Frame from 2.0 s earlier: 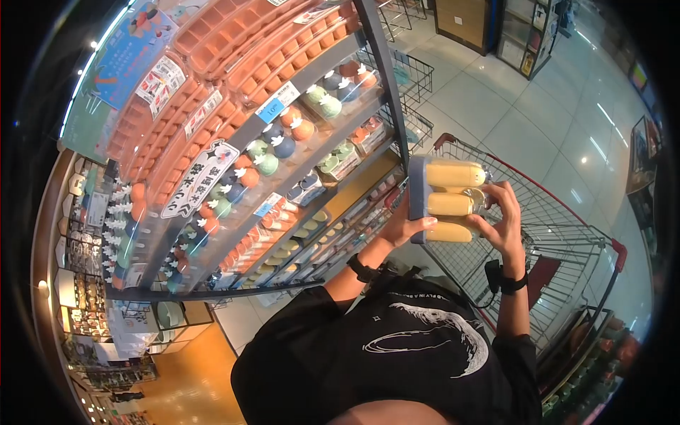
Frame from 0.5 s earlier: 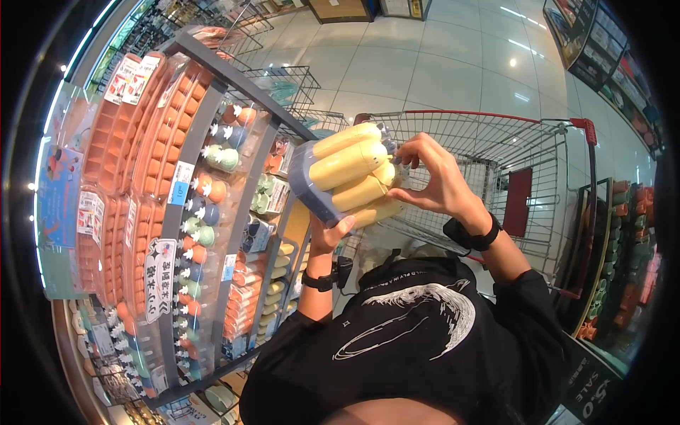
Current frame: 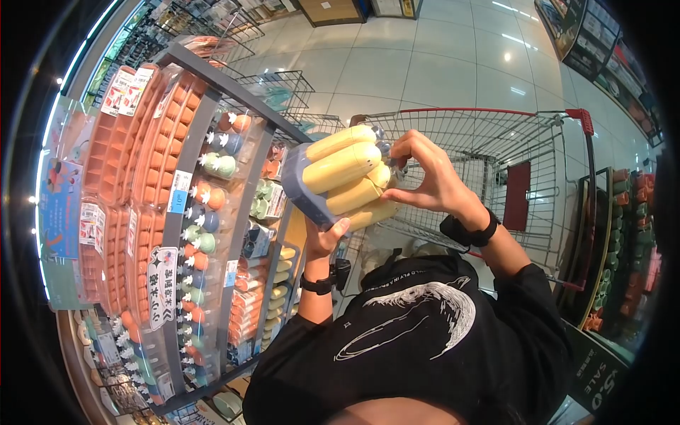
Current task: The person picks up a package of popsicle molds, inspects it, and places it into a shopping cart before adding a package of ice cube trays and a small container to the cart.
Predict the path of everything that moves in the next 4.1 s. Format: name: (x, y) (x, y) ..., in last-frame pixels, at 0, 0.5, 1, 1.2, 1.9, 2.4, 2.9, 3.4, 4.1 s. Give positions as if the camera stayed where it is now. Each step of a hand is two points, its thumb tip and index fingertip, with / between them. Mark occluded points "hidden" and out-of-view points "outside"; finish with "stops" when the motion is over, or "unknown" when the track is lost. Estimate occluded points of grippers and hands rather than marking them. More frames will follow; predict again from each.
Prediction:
yellow and blue popsicle mold package: (338, 178) (343, 185) (349, 184) (349, 187) (356, 186) (357, 187) (367, 206) (363, 218) (355, 220)
left hand: (345, 221)/(330, 183) (338, 226)/(335, 192) (345, 224)/(344, 193) (344, 223)/(343, 193) (358, 228)/(339, 184) (360, 223)/(336, 193) (342, 225)/(331, 181) (334, 227)/(312, 202) (351, 247)/(289, 199)
right hand: (387, 195)/(393, 156) (402, 177)/(395, 164) (407, 166)/(402, 165) (406, 169)/(404, 168) (401, 175)/(409, 171) (404, 182)/(402, 159) (414, 165)/(391, 153) (407, 192)/(384, 164) (408, 186)/(380, 172)

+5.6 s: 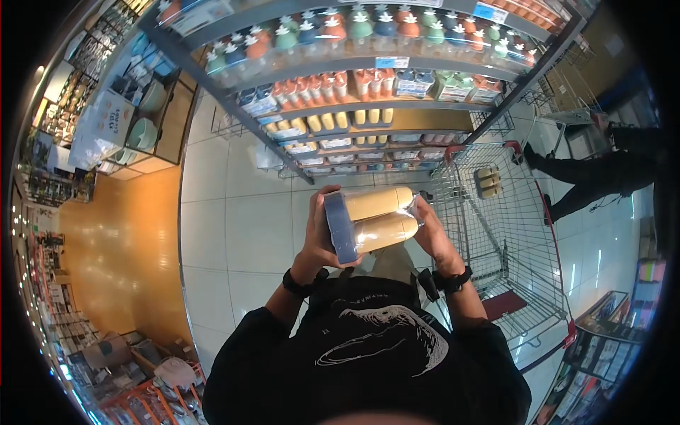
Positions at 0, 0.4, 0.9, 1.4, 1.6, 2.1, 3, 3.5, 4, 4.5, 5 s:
yellow and blue popsicle mold package: (370, 221) (326, 237) (295, 233) (302, 240) (302, 240) (298, 234) (313, 243) (323, 251) (326, 255) (318, 258) (318, 263)
left hand: (362, 257)/(334, 193) (330, 272)/(276, 221) (294, 255)/(281, 223) (286, 247)/(287, 218) (286, 245)/(289, 217) (282, 246)/(283, 216) (297, 256)/(293, 225) (306, 257)/(306, 228) (305, 255)/(314, 231) (296, 255)/(309, 233) (294, 258)/(309, 236)
right hand: (415, 210)/(397, 192) (377, 217)/(357, 209) (347, 227)/(347, 216) (343, 229)/(346, 225) (345, 229)/(346, 225) (346, 230)/(352, 227) (368, 240)/(363, 224) (381, 246)/(374, 235) (381, 253)/(371, 237) (360, 252)/(358, 241) (359, 254)/(358, 249)

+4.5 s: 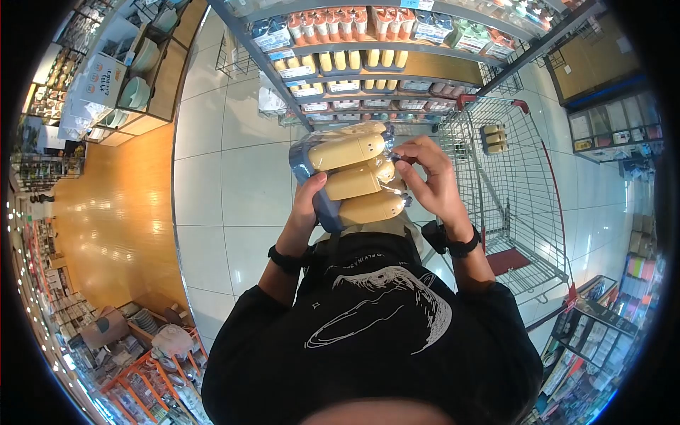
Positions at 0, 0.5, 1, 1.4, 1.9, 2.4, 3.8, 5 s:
yellow and blue popsicle mold package: (348, 175) (348, 181) (353, 186) (354, 187) (356, 184) (357, 186) (350, 180) (333, 181)
left hand: (322, 175)/(334, 153) (319, 178)/(334, 157) (325, 180)/(340, 159) (332, 183)/(338, 157) (338, 184)/(332, 151) (336, 187)/(333, 161) (330, 182)/(316, 143) (320, 192)/(284, 137)
right hand: (400, 164)/(397, 152) (397, 168)/(396, 163) (404, 174)/(403, 170) (399, 175)/(405, 175) (401, 168)/(408, 168) (403, 179)/(407, 181) (398, 173)/(399, 176) (382, 173)/(385, 174)

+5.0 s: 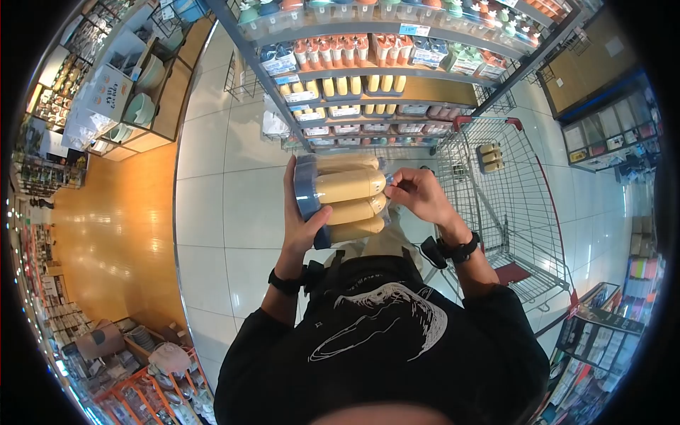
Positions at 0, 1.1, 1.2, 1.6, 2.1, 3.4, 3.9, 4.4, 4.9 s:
yellow and blue popsicle mold package: (341, 199) (363, 190) (363, 190) (369, 198) stops
left hand: (330, 208)/(296, 157) (337, 193)/(338, 169) (337, 194)/(339, 170) (342, 199)/(345, 176) (339, 196)/(346, 174) (341, 195)/(342, 172) (350, 198)/(348, 173) (350, 200)/(345, 174) (348, 200)/(341, 174)
right hand: (386, 191)/(389, 192) (414, 178)/(414, 175) (414, 181)/(413, 175) (418, 188)/(417, 183) (413, 191)/(413, 178) (420, 192)/(416, 177) (420, 188)/(422, 184) (417, 184)/(421, 185) (419, 187)/(416, 184)

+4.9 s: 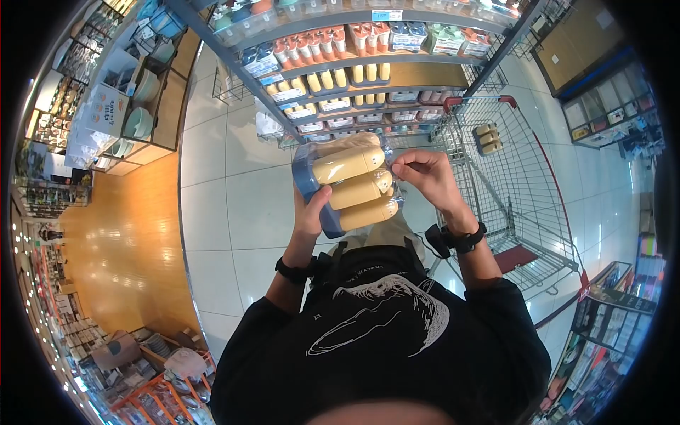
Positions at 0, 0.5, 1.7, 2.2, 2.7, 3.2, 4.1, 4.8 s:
left hand: (326, 188)/(319, 163) (327, 187)/(322, 162) (328, 183)/(321, 160) (326, 182)/(320, 162) (322, 183)/(319, 163) (321, 186)/(323, 164) (333, 188)/(333, 165) (323, 187)/(336, 172)
right hand: (395, 169)/(393, 167) (396, 172)/(396, 171) (379, 192)/(398, 163) (377, 194)/(398, 171) (374, 193)/(391, 163) (389, 188)/(397, 164) (410, 181)/(415, 182) (407, 189)/(412, 187)

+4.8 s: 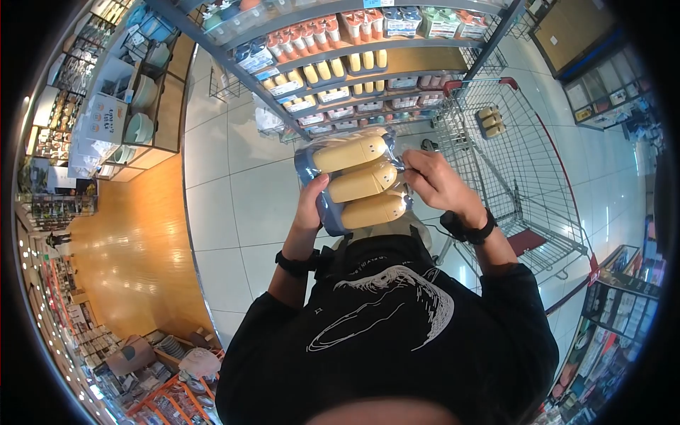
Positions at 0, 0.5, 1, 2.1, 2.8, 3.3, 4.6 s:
yellow and blue popsicle mold package: (353, 181) (346, 176) (350, 174) (354, 184) (355, 183) (347, 180) (338, 183)
left hand: (323, 177)/(336, 161) (318, 172)/(331, 155) (324, 171)/(333, 154) (331, 180)/(336, 160) (332, 175)/(336, 156) (325, 175)/(332, 156) (318, 178)/(321, 156)
right hand: (408, 174)/(414, 172) (393, 167)/(403, 158) (402, 164)/(399, 152) (408, 175)/(406, 169) (411, 177)/(410, 169) (400, 177)/(397, 167) (393, 181)/(388, 170)

